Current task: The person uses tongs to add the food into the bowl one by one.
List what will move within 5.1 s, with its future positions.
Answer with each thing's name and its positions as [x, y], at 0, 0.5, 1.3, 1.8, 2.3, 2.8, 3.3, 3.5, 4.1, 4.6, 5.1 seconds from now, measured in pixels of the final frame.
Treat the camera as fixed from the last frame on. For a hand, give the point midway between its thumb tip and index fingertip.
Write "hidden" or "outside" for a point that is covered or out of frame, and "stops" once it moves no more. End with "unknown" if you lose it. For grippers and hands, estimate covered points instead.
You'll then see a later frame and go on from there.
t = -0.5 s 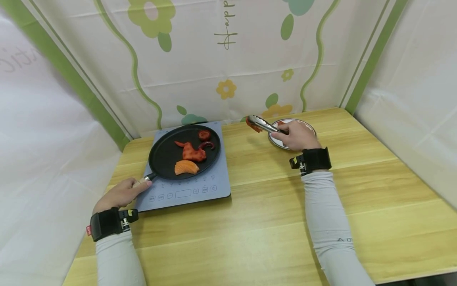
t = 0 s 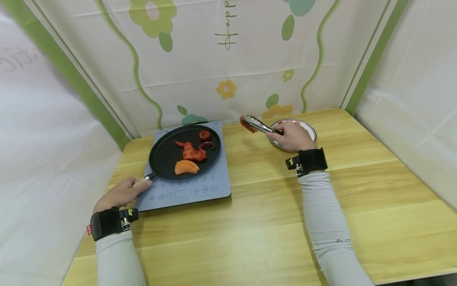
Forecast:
metal tongs: [263, 127] [255, 127] [234, 128] [218, 131] [208, 130] [197, 130] [195, 133] [195, 133] [198, 131] [204, 133] [219, 140]
small red chicken wing piece: [248, 126] [240, 126] [219, 128] [202, 131] [194, 131] [184, 133] stops
right hand: [270, 135] [260, 132] [239, 133] [224, 137] [214, 139] [203, 140] [202, 142] [203, 141] [205, 140] [214, 140] [228, 145]

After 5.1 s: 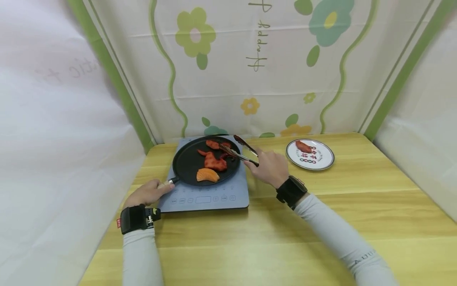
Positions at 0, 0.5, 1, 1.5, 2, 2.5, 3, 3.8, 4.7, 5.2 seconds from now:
metal tongs: [243, 152] [268, 162] [286, 167] [308, 162] [313, 159] [315, 157] [315, 152] [316, 146] [314, 151] [309, 153]
right hand: [250, 156] [276, 169] [296, 175] [322, 174] [328, 169] [327, 163] [329, 154] [324, 160] [322, 161] [319, 162]

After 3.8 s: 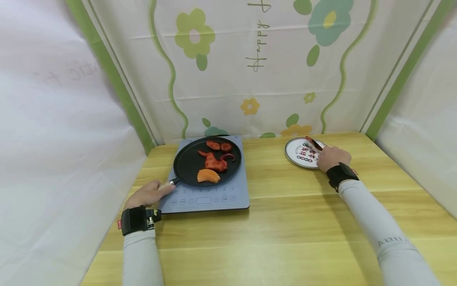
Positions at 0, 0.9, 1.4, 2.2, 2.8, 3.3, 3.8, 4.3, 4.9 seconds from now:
metal tongs: [317, 146] [315, 151] [310, 153] [301, 152] [289, 152] [280, 152] [276, 151] [269, 150] [256, 150]
small red chicken wing piece: [312, 142] [307, 145] [301, 147] [292, 146] [278, 146] [268, 146] [263, 145] [256, 144] [243, 143]
right hand: [325, 160] [323, 161] [320, 162] [311, 163] [297, 164] [289, 164] [284, 162] [278, 162] [266, 161]

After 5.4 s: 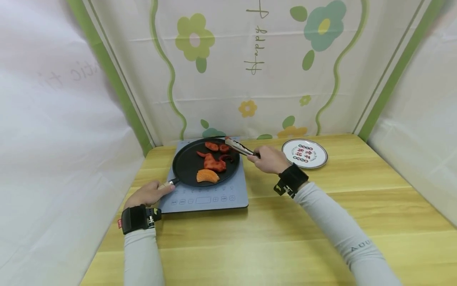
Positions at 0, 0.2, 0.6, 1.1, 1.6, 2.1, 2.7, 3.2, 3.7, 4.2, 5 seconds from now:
metal tongs: [243, 149] [237, 149] [227, 149] [218, 152] [208, 157] [204, 159] [201, 163] [200, 164] [203, 165] [209, 168] [222, 168]
small red chicken wing piece: [229, 142] [222, 144] [213, 143] [203, 145] [194, 152] [192, 156] [191, 160] [191, 163] stops
right hand: [253, 161] [247, 161] [238, 161] [228, 163] [219, 166] [215, 168] [211, 170] [210, 173] [213, 174] [218, 175] [231, 175]

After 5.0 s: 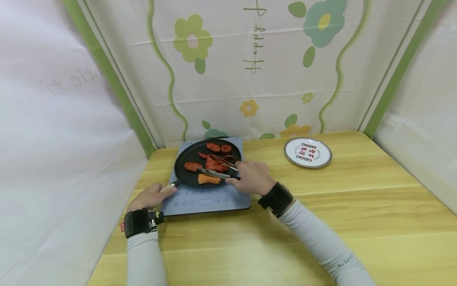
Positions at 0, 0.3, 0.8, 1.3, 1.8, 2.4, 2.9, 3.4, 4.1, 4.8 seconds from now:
metal tongs: [222, 169] [226, 170] [236, 166] [246, 159] [255, 155] [268, 153] [276, 151] [288, 149] [298, 149] [304, 153]
right hand: [231, 176] [236, 176] [245, 173] [255, 169] [264, 164] [275, 161] [286, 161] [296, 158] [307, 158] [312, 160]

